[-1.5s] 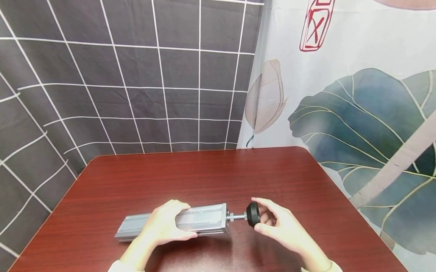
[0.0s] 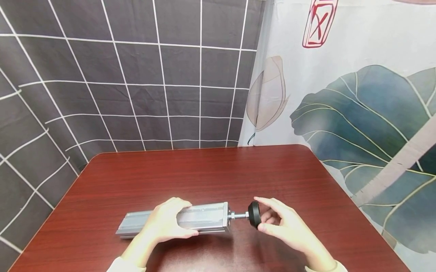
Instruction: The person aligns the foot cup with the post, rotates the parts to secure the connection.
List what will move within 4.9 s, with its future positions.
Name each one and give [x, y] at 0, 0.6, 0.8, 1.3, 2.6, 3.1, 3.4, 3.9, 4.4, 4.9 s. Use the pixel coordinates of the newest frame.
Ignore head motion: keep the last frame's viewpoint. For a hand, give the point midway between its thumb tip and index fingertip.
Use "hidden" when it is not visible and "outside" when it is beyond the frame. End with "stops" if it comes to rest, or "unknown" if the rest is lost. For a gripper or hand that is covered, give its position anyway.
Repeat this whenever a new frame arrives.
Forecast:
black foot cup with threaded stem: [252, 215] [251, 213] [251, 211] [249, 206] [252, 212] [251, 212] [251, 213] [249, 213] [249, 211] [250, 215]
right hand: [259, 214] [250, 215] [249, 210] [247, 204] [262, 206] [257, 213] [260, 209] [257, 215] [261, 211] [257, 214]

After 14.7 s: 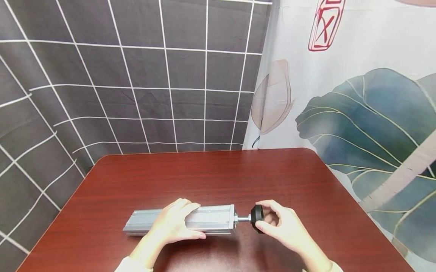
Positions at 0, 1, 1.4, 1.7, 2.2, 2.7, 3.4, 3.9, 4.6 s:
right hand: [259, 217] [256, 218] [256, 223] [257, 221] [256, 225] [257, 218] [257, 217] [253, 223] [255, 220]

